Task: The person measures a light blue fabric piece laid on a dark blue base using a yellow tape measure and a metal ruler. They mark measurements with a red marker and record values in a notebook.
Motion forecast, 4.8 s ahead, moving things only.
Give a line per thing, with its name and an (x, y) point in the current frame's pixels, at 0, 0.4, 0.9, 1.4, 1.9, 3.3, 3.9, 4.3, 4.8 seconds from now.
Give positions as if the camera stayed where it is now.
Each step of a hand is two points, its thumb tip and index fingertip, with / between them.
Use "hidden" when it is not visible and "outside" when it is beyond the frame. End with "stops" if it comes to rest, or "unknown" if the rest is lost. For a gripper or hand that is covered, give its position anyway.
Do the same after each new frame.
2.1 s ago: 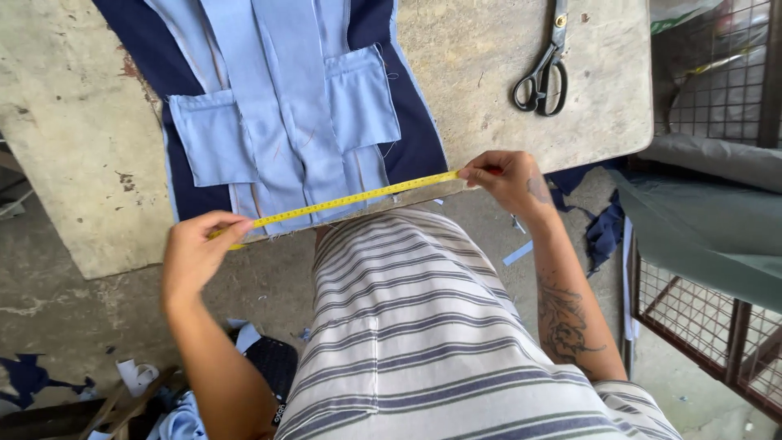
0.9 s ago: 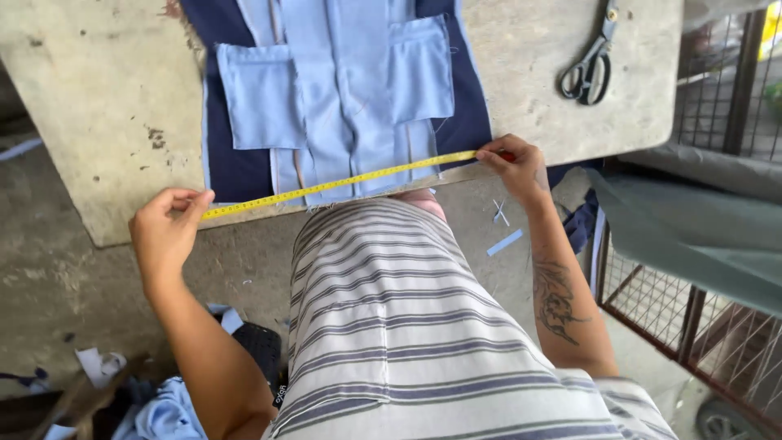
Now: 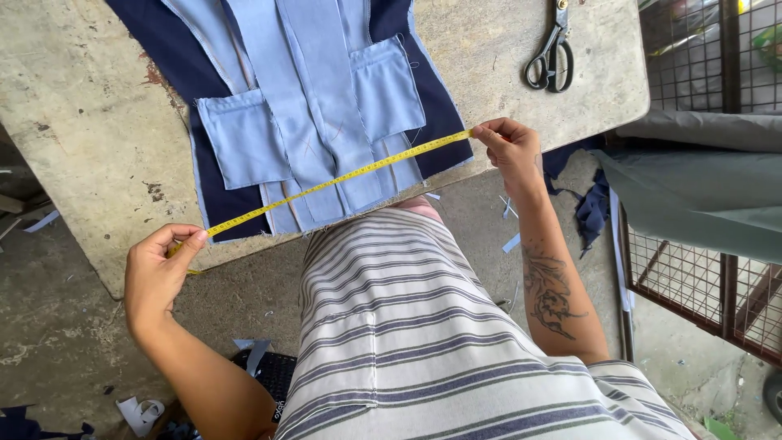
yellow tape measure: (340, 180) (336, 166) (340, 161) (330, 175) (329, 184) (423, 186) (501, 240) (515, 200) (467, 176)
red marker: (497, 144) (505, 138) (479, 151) (445, 169) (398, 192) hidden (598, 238) (687, 197) hidden
left hand: (203, 233)/(202, 236) (208, 233)/(209, 231) (315, 198)/(318, 192) (327, 220)/(324, 207) (320, 216)/(332, 216) (339, 232)/(344, 204) (410, 242)/(409, 247) (354, 237)/(368, 223) (278, 234)/(280, 251)
right hand: (473, 129)/(475, 135) (474, 123)/(478, 126) (360, 186)/(353, 192) (336, 206)/(342, 205) (348, 194)/(353, 182) (532, 131)/(530, 137) (609, 209)/(592, 210) (701, 157)/(673, 176) (679, 149)/(673, 140)

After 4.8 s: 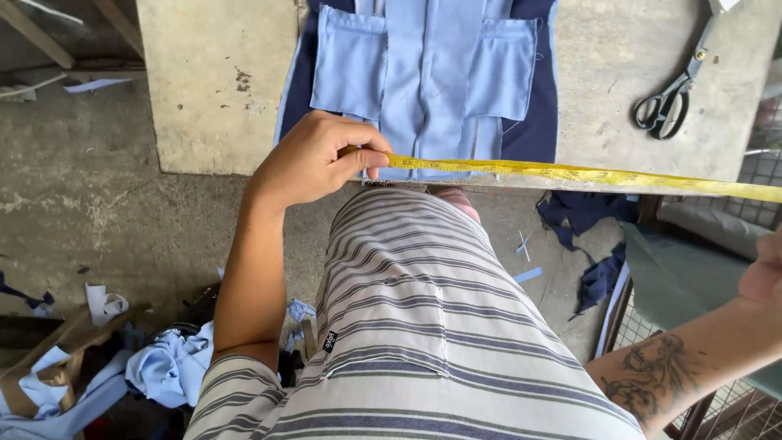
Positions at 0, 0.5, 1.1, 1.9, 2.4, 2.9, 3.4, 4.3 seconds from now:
yellow tape measure: (574, 175) (459, 188) (448, 192) (450, 195) (475, 191) (472, 194) (481, 200) (485, 186)
red marker: hidden hidden (520, 192) (511, 191) (529, 196) (546, 202) (542, 203) hidden
left hand: (392, 153)/(384, 171) (483, 202)/(450, 199) (452, 204)/(423, 203) (451, 199)/(442, 205) (465, 191)/(461, 201) (469, 200)/(476, 196) (463, 198)/(466, 198) (465, 188)/(469, 194)
right hand: (777, 230)/(775, 219) (477, 193)/(458, 186) (469, 202)/(461, 192) (457, 205)/(457, 198) (480, 208)/(484, 204) (495, 210)/(489, 206) (488, 213)/(479, 204) (487, 201)/(478, 195)

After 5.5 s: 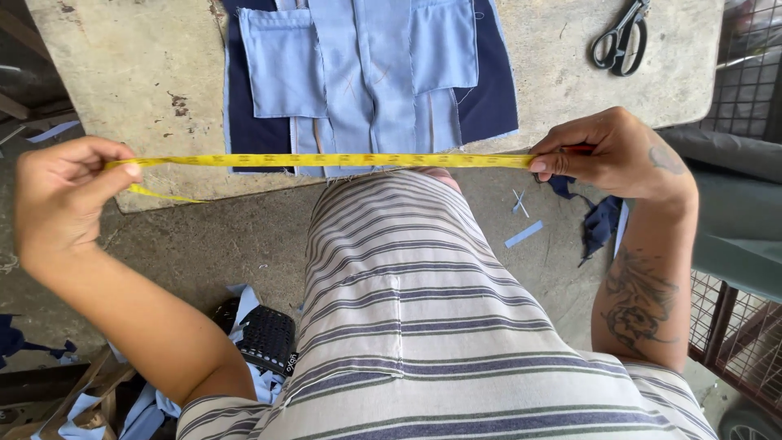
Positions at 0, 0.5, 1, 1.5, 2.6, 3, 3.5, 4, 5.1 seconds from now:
yellow tape measure: (336, 160) (327, 165) (403, 203) (420, 197) (383, 184) (370, 192) (342, 166) (360, 146) (364, 145)
red marker: (579, 148) (582, 142) (472, 189) hidden (431, 184) (434, 186) (472, 170) hidden hidden
left hand: (141, 169)/(134, 155) (123, 178)/(117, 170) (415, 221)/(413, 176) (417, 204)/(424, 181) (384, 192)/(388, 166) (356, 193)/(364, 192) (263, 161)/(268, 162) (235, 170)/(233, 167) (223, 169)/(226, 165)
right hand: (534, 169)/(524, 164) (543, 155)/(522, 144) (439, 199)/(427, 175) (430, 177)/(401, 170) (387, 191)/(388, 178) (396, 207)/(399, 198) (449, 178)/(451, 185) (506, 127)/(507, 124) (514, 122)/(517, 123)

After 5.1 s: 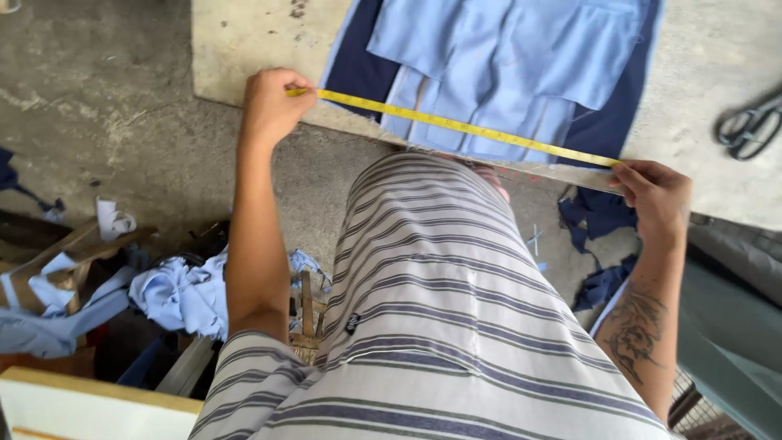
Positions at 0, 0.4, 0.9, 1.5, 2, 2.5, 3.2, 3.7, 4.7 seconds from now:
yellow tape measure: (462, 127) (464, 127) (474, 132) (485, 130) (483, 131) (481, 129) (429, 148) (425, 153) (433, 150)
left hand: (315, 93)/(319, 91) (313, 96)/(306, 88) (317, 101)/(311, 93) (324, 92)/(319, 90) (320, 91)/(314, 91) (315, 90)/(310, 92) (302, 91)/(298, 97) (302, 95)/(297, 98) (309, 92)/(305, 97)
right hand: (617, 164)/(617, 167) (618, 167)/(620, 163) (622, 171)/(622, 168) (626, 165)/(621, 167) (628, 164)/(622, 167) (648, 145)/(641, 155) outside outside outside

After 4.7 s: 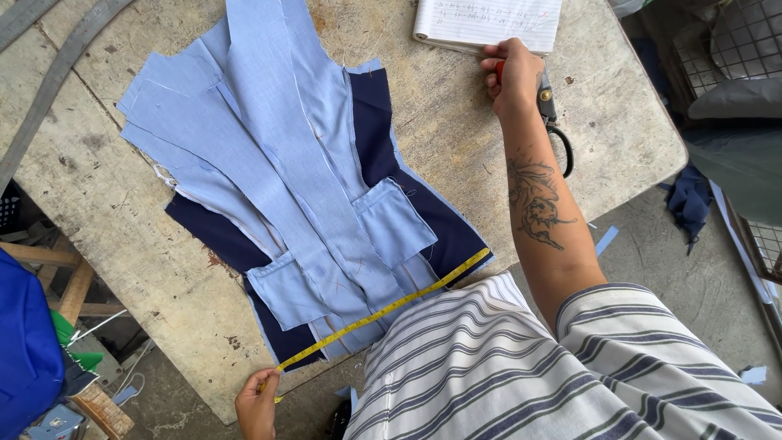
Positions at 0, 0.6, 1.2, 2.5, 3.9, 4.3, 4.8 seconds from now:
yellow tape measure: (385, 312) (385, 312) (384, 310) (386, 308) (382, 304) (373, 316) (385, 369)
left hand: (276, 370)/(278, 371) (276, 369)/(277, 372) (276, 370)/(278, 371) (282, 365)/(280, 370) (281, 363)/(279, 370) (292, 380)/(294, 380) (338, 398)/(334, 375)
right hand: (502, 45)/(484, 50) (503, 45)/(485, 50) (506, 46)/(484, 51) (529, 43)/(497, 53) (513, 135)/(509, 141) (406, 311)/(382, 313) (376, 383)/(374, 396)

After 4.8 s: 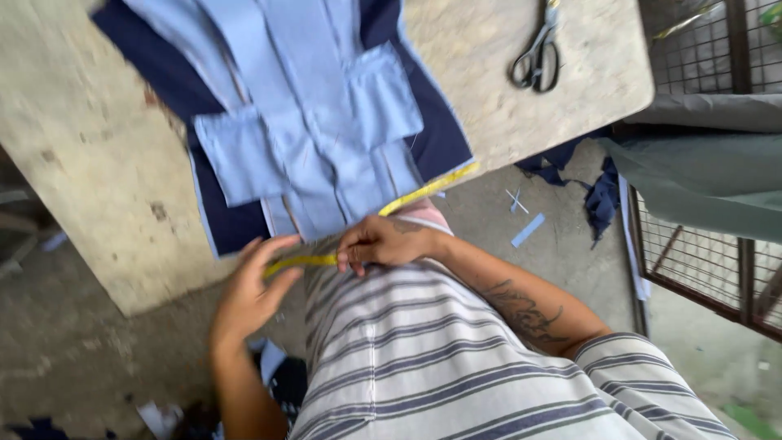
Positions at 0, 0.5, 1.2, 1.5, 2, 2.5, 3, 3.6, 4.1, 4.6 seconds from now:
yellow tape measure: (354, 242) (325, 224) (309, 216) (308, 216) (321, 211) (315, 206) (320, 211) (338, 205) stops
left hand: (295, 266)/(292, 244) (236, 259)/(241, 258) (228, 255)/(241, 252) (231, 255)/(239, 252) (215, 254)/(220, 248) (232, 254)/(222, 247) (226, 252)/(223, 244) (231, 250)/(228, 246) (224, 253)/(212, 249) (215, 252)/(212, 244)
right hand: (343, 253)/(338, 268) (431, 190)/(425, 186) (394, 180)/(411, 162) (398, 177)/(399, 173) (455, 153)/(432, 162) (421, 175)/(428, 165) (446, 162)/(433, 159) (455, 153)/(472, 164) stops

